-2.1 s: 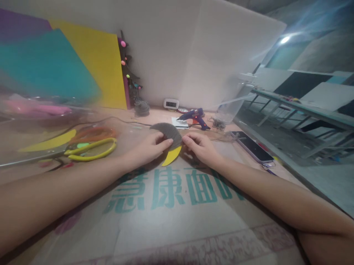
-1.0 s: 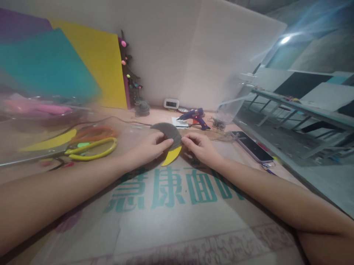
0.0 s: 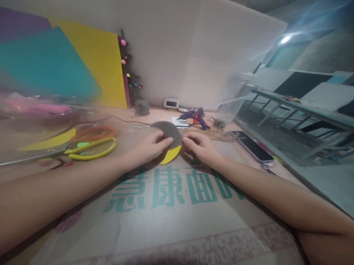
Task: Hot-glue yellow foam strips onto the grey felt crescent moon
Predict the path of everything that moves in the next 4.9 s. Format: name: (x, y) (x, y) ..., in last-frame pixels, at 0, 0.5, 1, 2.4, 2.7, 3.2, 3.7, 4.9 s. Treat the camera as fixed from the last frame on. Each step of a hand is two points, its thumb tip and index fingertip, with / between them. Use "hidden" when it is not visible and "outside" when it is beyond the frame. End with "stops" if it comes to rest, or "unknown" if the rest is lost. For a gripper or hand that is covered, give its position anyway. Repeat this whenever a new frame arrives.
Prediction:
left hand: (174, 139)/(166, 146) (171, 135)/(162, 144) (171, 138)/(163, 146) (171, 136)/(164, 146) (171, 135)/(163, 146) (173, 136)/(165, 146) (177, 140)/(174, 140) (168, 148)/(174, 133)
right hand: (183, 139)/(182, 145) (182, 140)/(180, 143) (180, 142)/(179, 144) (184, 139)/(182, 144) (183, 139)/(180, 144) (180, 142)/(181, 145) (180, 143)/(184, 145) (186, 136)/(184, 136)

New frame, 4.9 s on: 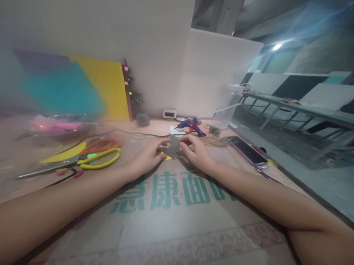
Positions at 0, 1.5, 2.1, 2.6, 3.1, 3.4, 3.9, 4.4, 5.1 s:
grey felt crescent with yellow foam strip: (173, 148) (159, 137) (156, 135) (158, 135) (160, 136) (160, 137) (156, 133) stops
blue hot glue gun: (191, 124) (191, 124) (191, 124) (191, 124) (192, 122) (198, 119) (193, 130) (188, 143) (188, 144)
left hand: (166, 155)/(171, 142) (164, 140)/(163, 138) (164, 137)/(160, 143) (163, 137)/(160, 144) (165, 140)/(161, 146) (164, 140)/(160, 147) (159, 134)/(157, 143) stops
right hand: (181, 144)/(180, 144) (179, 151)/(173, 137) (177, 151)/(177, 154) (204, 128)/(209, 132) (197, 133)/(197, 125) (202, 128)/(203, 122) (190, 135)/(188, 136) (183, 147)/(183, 142) (183, 148)/(185, 145)

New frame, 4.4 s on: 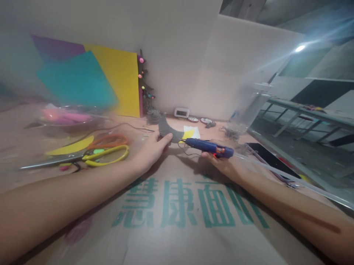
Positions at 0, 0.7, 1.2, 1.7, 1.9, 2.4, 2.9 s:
right hand: (200, 151)/(199, 146) (199, 152)/(200, 149) (198, 153)/(203, 152) stops

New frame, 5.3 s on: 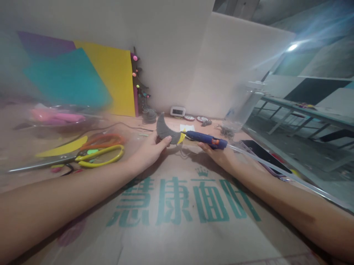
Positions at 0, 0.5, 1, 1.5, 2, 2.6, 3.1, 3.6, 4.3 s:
blue hot glue gun: (205, 139) (212, 133) (209, 137) (212, 133) (207, 122) (205, 124) stops
right hand: (200, 140)/(200, 138) (205, 136)/(205, 145) (204, 140)/(204, 142) (207, 136)/(207, 142) (207, 128)/(208, 130) (210, 132)/(209, 126) (213, 127)/(215, 125) (199, 139)/(201, 142) (186, 162)/(184, 160)

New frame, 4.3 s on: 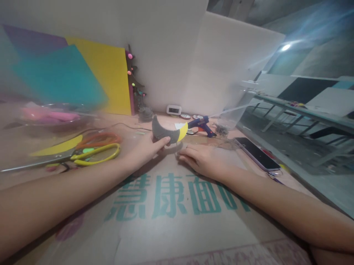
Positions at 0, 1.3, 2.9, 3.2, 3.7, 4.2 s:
grey felt crescent with yellow foam strip: (165, 134) (166, 142) hidden (166, 133) (168, 137) (168, 137)
left hand: (170, 137)/(167, 142) (176, 149)/(175, 148) unknown
right hand: (181, 159)/(180, 157) (188, 144)/(187, 139) (189, 146)/(184, 146) (183, 152)/(180, 148) (185, 161)/(180, 161) (181, 156)/(183, 152)

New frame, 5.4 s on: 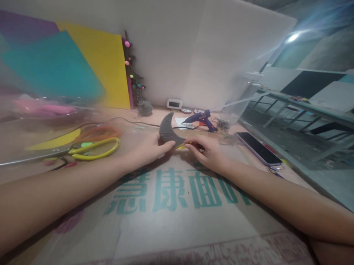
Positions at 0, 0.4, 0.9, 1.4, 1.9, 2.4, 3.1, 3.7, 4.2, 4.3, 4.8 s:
grey felt crescent with yellow foam strip: (169, 134) (172, 135) (175, 135) (177, 136) (177, 136) (175, 132) (176, 135) (178, 137) (178, 137) (178, 137) (176, 132)
left hand: (175, 143)/(174, 147) (176, 143)/(169, 118) (175, 146)/(178, 136) (175, 148)/(178, 139) (173, 147)/(178, 138) (169, 144)/(174, 136) (166, 147)/(173, 138) (170, 148)/(175, 139) (172, 142)/(174, 139) (172, 142)/(174, 139) (171, 139)/(172, 136)
right hand: (187, 146)/(185, 145) (190, 139)/(188, 138) (192, 139)/(187, 137) (191, 144)/(191, 146) (191, 141)/(191, 145) (190, 142)/(187, 144) (189, 140)/(187, 143) (188, 140)/(186, 143) (188, 141)/(185, 144) (188, 140)/(184, 141) (187, 143)/(188, 147)

